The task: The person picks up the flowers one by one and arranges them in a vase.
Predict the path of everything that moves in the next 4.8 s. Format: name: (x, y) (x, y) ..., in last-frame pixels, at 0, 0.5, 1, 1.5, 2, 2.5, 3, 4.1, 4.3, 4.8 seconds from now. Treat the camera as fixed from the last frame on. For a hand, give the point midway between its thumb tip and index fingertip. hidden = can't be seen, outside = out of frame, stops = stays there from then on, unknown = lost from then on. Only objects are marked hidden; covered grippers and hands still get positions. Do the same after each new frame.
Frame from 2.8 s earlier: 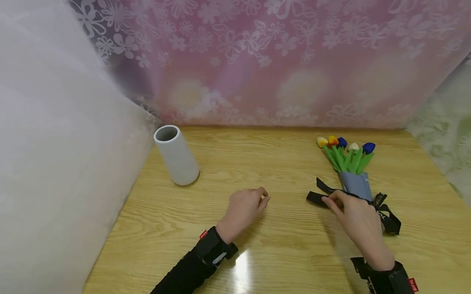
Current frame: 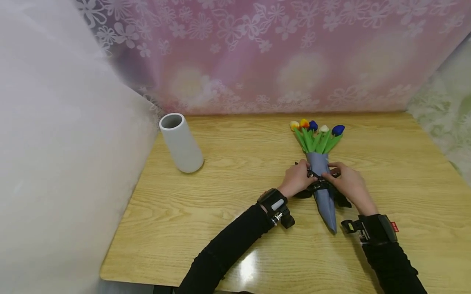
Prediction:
bunch of artificial tulips: (317, 138) (295, 136) (277, 135) (269, 136) stops
blue-grey wrapping paper: (323, 189) (298, 185) (279, 183) (271, 181) (262, 171) stops
black printed ribbon: (322, 184) (300, 179) (279, 179) (272, 179) (272, 178) (273, 177) (272, 177) (267, 173) stops
left hand: (315, 172) (293, 169) (274, 168) (266, 168) (263, 161) (268, 174) (262, 173) (238, 169) (238, 170) (241, 165)
right hand: (329, 169) (306, 164) (288, 164) (280, 165) (290, 166) (286, 174) (291, 176) (329, 168) (337, 165) (344, 156)

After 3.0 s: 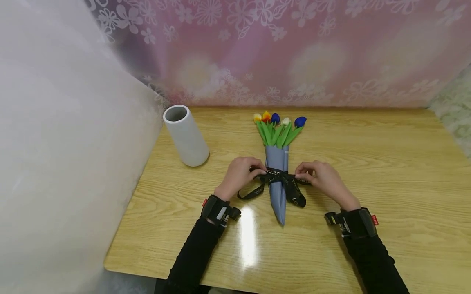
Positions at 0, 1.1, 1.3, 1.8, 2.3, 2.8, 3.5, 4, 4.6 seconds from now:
black printed ribbon: (279, 176) (275, 171) (275, 171) (275, 171) (273, 171) (273, 171) (270, 168) (278, 171) (282, 171)
left hand: (269, 171) (244, 166) (244, 167) (247, 162) (263, 165) (258, 164) (240, 162) (244, 157) (277, 169)
right hand: (299, 176) (341, 169) (349, 166) (357, 156) (290, 171) (303, 170) (347, 159) (349, 152) (297, 173)

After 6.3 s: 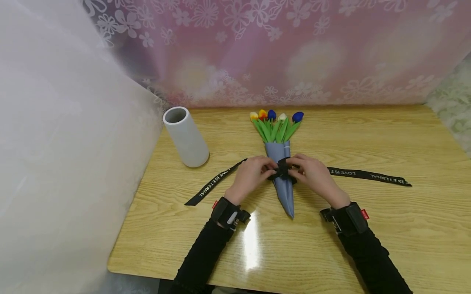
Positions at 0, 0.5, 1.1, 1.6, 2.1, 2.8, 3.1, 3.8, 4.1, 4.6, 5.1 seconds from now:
black printed ribbon: (282, 168) (280, 170) (279, 169) (279, 169) (277, 166) (275, 166) (265, 168) (265, 169) (265, 169) (271, 163) (276, 165)
left hand: (279, 170) (259, 169) (268, 168) (265, 167) (256, 162) (248, 172) (230, 162) (256, 168) (261, 171) (271, 164) (277, 161)
right hand: (289, 168) (307, 172) (293, 155) (294, 165) (324, 161) (325, 176) (355, 173) (287, 169) (271, 171) (278, 163) (275, 167)

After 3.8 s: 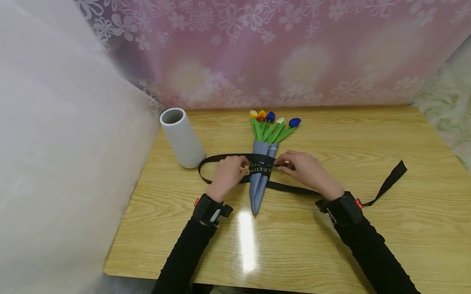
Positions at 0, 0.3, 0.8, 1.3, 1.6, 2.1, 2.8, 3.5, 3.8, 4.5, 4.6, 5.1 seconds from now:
black printed ribbon: (261, 168) (260, 169) (266, 163) (271, 164) (274, 164) (276, 157) (284, 163) (289, 172) (286, 168) (286, 165) (287, 166) (283, 164)
left hand: (252, 168) (257, 170) (266, 163) (272, 160) (273, 155) (276, 151) (280, 162) (283, 167) (278, 172) (285, 163) (284, 163) (261, 161)
right hand: (282, 168) (266, 170) (274, 162) (270, 166) (280, 152) (273, 164) (294, 150) (326, 157) (348, 155) (297, 163) (288, 167) (306, 171)

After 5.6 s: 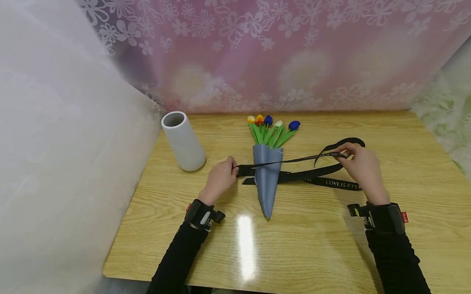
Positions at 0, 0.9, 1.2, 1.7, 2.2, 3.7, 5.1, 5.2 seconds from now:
black printed ribbon: (287, 174) (272, 152) (263, 153) (247, 171) (252, 168) stops
left hand: (240, 168) (249, 151) (208, 149) (171, 170) (198, 154) (272, 147) (269, 142) (267, 142)
right hand: (338, 154) (293, 155) (291, 157) (296, 157) (302, 156) (283, 146) (273, 149) (273, 148)

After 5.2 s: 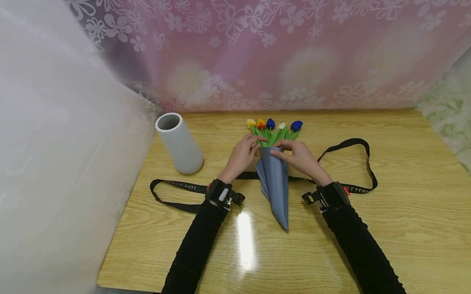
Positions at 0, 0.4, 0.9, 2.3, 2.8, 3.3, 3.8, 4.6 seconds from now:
blue-grey wrapping paper: (275, 181) (274, 182) (277, 180) (265, 178) (266, 188) (275, 195) (273, 194) (271, 200)
left hand: (268, 144) (266, 150) (261, 147) (255, 135) (212, 152) (207, 180) (265, 207) (230, 214)
right hand: (274, 151) (283, 153) (284, 147) (274, 136) (317, 155) (350, 187) (287, 190) (311, 214)

